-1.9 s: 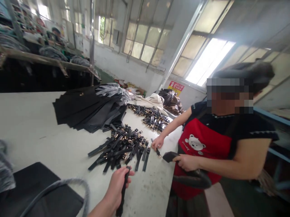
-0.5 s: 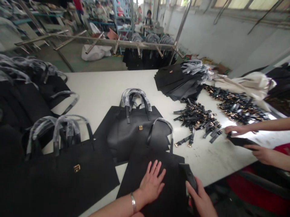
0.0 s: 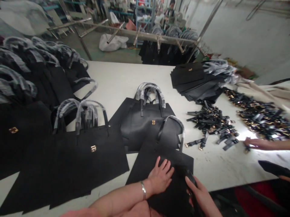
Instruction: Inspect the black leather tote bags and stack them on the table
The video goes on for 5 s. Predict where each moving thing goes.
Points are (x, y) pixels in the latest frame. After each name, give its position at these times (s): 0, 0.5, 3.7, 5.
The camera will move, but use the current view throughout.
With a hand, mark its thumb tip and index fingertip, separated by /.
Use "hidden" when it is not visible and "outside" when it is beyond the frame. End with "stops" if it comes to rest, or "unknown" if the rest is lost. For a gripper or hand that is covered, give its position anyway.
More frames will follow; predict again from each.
black handheld thread trimmer with hose: (190, 183) (188, 169) (203, 188) hidden
left hand: (173, 180)/(175, 168) (166, 177)/(170, 166) (157, 166)/(156, 168) (151, 154)/(156, 152)
right hand: (186, 173)/(184, 174) (185, 168)/(186, 162) (200, 190)/(207, 187) unknown

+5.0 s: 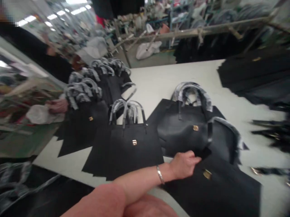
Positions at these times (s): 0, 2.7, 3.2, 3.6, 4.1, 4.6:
black handheld thread trimmer with hose: hidden hidden hidden hidden outside (258, 212)
black leather tote panel with wrapped handle: (209, 190) hidden hidden (187, 151) (185, 158) (184, 158)

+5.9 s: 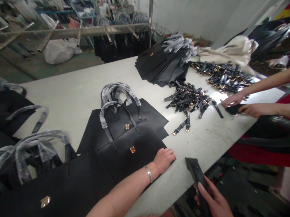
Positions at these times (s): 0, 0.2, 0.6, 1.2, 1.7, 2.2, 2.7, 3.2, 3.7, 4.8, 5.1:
black handheld thread trimmer with hose: (198, 177) (197, 176) (196, 178) (189, 182) (184, 174) (192, 167) (177, 151) (176, 138) (162, 152) (161, 164) (145, 164)
black leather tote panel with wrapped handle: (135, 163) (136, 164) (135, 164) (137, 166) (136, 166) (149, 181) (150, 178) (149, 178) (150, 178) (164, 176) (163, 174)
left hand: (176, 160)/(173, 160) (174, 159)/(173, 161) (172, 159)/(173, 162) (161, 164)/(163, 153) (162, 163)/(163, 153) (178, 189)/(178, 174) (161, 174)/(160, 157) (160, 173)/(158, 156) (158, 171)/(156, 157) (156, 185)/(157, 173) (155, 192)/(154, 175)
right hand: (199, 182)/(200, 176) (198, 182)/(199, 176) (196, 184)/(198, 176) (189, 184)/(187, 177) (186, 176)/(185, 170) (192, 173)/(192, 165) (171, 144)/(171, 145) (173, 135)/(173, 135) (159, 153)/(160, 148) (161, 172)/(163, 160) (142, 167)/(144, 157)

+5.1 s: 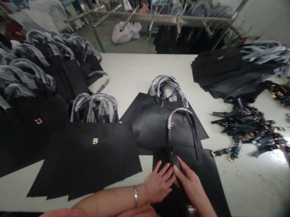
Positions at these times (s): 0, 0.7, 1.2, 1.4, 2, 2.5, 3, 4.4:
black handheld thread trimmer with hose: (174, 162) (167, 164) (160, 161) (160, 150) (179, 181) (166, 172) (167, 161) outside
black leather tote panel with wrapped handle: (188, 183) (189, 181) (190, 183) (190, 185) (187, 182) (187, 184) (189, 187) (166, 181)
left hand: (173, 191)/(176, 176) (173, 191)/(173, 185) (172, 190)/(171, 190) (172, 190)/(172, 185) (155, 154)/(151, 144) (156, 153)/(157, 151) (161, 157)/(161, 152) (206, 129)/(201, 130)
right hand: (174, 164)/(174, 155) (167, 168)/(168, 158) (158, 160)/(161, 152) (158, 151)/(162, 142) (178, 193)/(183, 179) (163, 177)/(167, 163) (168, 170)/(171, 157) outside

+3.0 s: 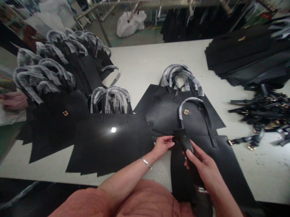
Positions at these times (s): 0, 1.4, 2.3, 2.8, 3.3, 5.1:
black handheld thread trimmer with hose: (185, 146) (247, 202) (215, 166) (233, 164) (207, 153) hidden
black leather tote panel with wrapped handle: (208, 170) (214, 167) (186, 163) (185, 161) (184, 163) (160, 152)
left hand: (178, 144)/(177, 140) (235, 108)/(227, 111) (198, 163)/(201, 158) (196, 162)/(201, 157) (192, 169)/(195, 166) (143, 128)/(141, 125)
right hand: (188, 153)/(188, 144) (251, 213)/(250, 203) (217, 164)/(212, 157) (235, 161)/(229, 158) (212, 158)/(209, 149) unknown

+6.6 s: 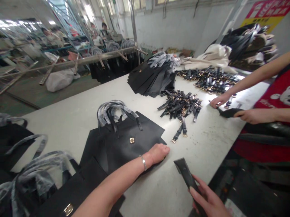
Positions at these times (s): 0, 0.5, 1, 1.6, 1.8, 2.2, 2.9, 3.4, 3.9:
black handheld thread trimmer with hose: (187, 176) (177, 171) (173, 165) (184, 164) (179, 159) (170, 152) (169, 156) (167, 158) (157, 164)
black leather tote panel with wrapped handle: (135, 152) (135, 153) (134, 154) (140, 166) (147, 190) (148, 187) (146, 188) stops
left hand: (165, 152)/(167, 152) (159, 162)/(159, 149) (159, 162)/(159, 149) (171, 177)/(169, 161) (180, 202)/(175, 179) (157, 177)/(155, 161) (157, 178)/(155, 163) stops
right hand: (191, 185)/(189, 175) (175, 171)/(174, 166) (171, 162)/(171, 160) (186, 171)/(187, 163) (178, 164)/(179, 156) (166, 148)/(166, 148) (165, 157)/(167, 152) (165, 164)/(170, 155) (153, 167)/(158, 159)

